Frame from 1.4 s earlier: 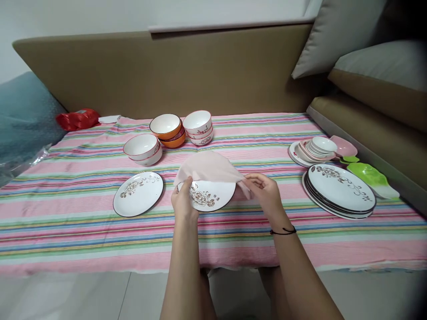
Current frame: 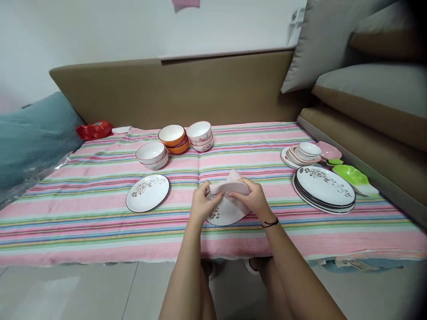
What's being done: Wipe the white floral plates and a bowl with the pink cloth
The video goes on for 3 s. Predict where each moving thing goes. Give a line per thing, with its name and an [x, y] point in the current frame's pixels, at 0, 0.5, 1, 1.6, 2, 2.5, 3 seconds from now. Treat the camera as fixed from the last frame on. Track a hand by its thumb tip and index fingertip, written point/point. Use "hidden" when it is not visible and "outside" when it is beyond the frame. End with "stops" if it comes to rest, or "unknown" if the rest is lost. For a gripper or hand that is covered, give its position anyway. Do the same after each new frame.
white floral plate: [227, 204] [236, 226] outside hidden outside outside [222, 185]
pink cloth: [232, 187] [245, 212] outside hidden outside outside [240, 218]
left hand: [224, 192]/[213, 195] [230, 210]/[212, 215] outside unknown
right hand: [229, 192]/[234, 188] [245, 217]/[248, 200] outside unknown

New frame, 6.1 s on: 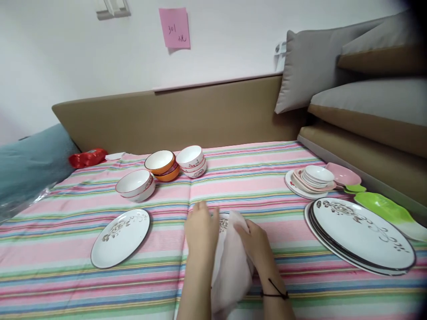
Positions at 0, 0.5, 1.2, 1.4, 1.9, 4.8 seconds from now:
white floral plate: [219, 250] [223, 216] [204, 247] [205, 229] [209, 261] [221, 248]
pink cloth: [233, 262] [236, 247] [227, 256] [225, 252] [233, 263] [233, 259]
left hand: [216, 207]/[208, 202] [199, 205]/[205, 204] [184, 213]/[194, 225] [179, 208]/[191, 216] [201, 220]/[207, 239] [203, 228]/[202, 233]
right hand: [237, 221]/[239, 230] [241, 213]/[244, 201] [221, 214]/[220, 214] [223, 211]/[223, 206] [217, 226]/[219, 231] unknown

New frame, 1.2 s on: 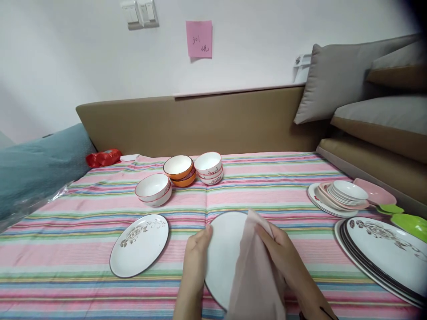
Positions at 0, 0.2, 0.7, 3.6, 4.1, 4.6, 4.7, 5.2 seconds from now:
white floral plate: [237, 262] [235, 242] [243, 279] [246, 263] [246, 261] [247, 261] [248, 260] [250, 263]
pink cloth: [256, 273] [253, 268] [263, 281] [262, 277] [262, 277] [262, 277] [262, 277] [261, 281]
left hand: [215, 223]/[224, 236] [208, 217]/[217, 225] [233, 232]/[237, 253] [227, 239]/[223, 244] [228, 237]/[222, 239] [229, 237]/[221, 238] [229, 237]/[223, 239] [228, 237]/[225, 241]
right hand: [253, 226]/[247, 225] [255, 224]/[250, 217] [248, 240]/[248, 244] unknown

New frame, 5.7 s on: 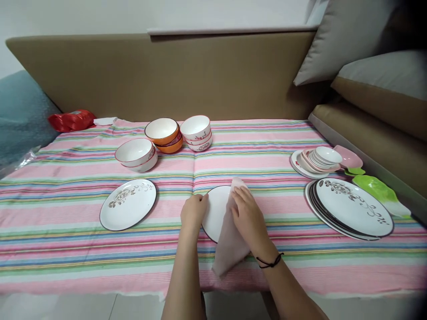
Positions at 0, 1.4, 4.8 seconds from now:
white floral plate: [226, 217] [227, 212] [236, 202]
pink cloth: [232, 231] [228, 222] hidden
left hand: [206, 195]/[207, 207] [211, 185]/[214, 190] [242, 195]/[241, 173]
right hand: [234, 202]/[229, 191] [213, 210]/[215, 189] unknown

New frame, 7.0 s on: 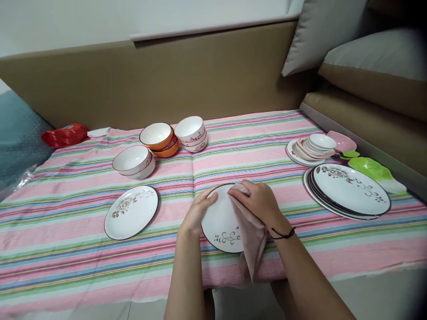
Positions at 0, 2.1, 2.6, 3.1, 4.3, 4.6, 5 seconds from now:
white floral plate: [230, 218] [231, 204] [234, 214] [236, 213] [226, 216] stops
pink cloth: [250, 227] [257, 246] [250, 232] [251, 231] [273, 192] [282, 184] [246, 211]
right hand: [230, 190]/[251, 196] [247, 192]/[249, 201] [245, 192]/[249, 201] [245, 190]/[249, 199] [311, 161]/[287, 163] [338, 157]/[306, 156] [274, 164]/[272, 158]

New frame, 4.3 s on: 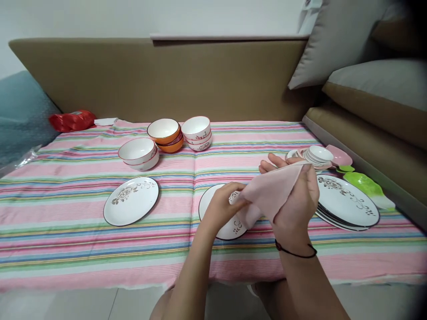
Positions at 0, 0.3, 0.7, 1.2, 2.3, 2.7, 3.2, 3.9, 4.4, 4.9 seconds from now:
pink cloth: [272, 191] [282, 183] [245, 207] [229, 214] [236, 211] [241, 210] [238, 212] [237, 215] [239, 212] [240, 212]
left hand: [252, 200]/[252, 191] [244, 190]/[253, 196] [218, 185]/[222, 192] [202, 197]/[203, 199] [201, 187]/[208, 183] [194, 198]/[198, 200] [197, 196]/[199, 203] [200, 199]/[204, 206] [204, 197]/[205, 204] [202, 200]/[205, 204]
right hand: [309, 164]/[288, 165] [334, 161]/[306, 159] [275, 165]/[274, 160] [235, 200]/[230, 205] [219, 196]/[212, 191] [214, 205]/[213, 187] [210, 208]/[211, 189] [207, 215]/[206, 196] [208, 210]/[210, 192] [213, 200]/[218, 183]

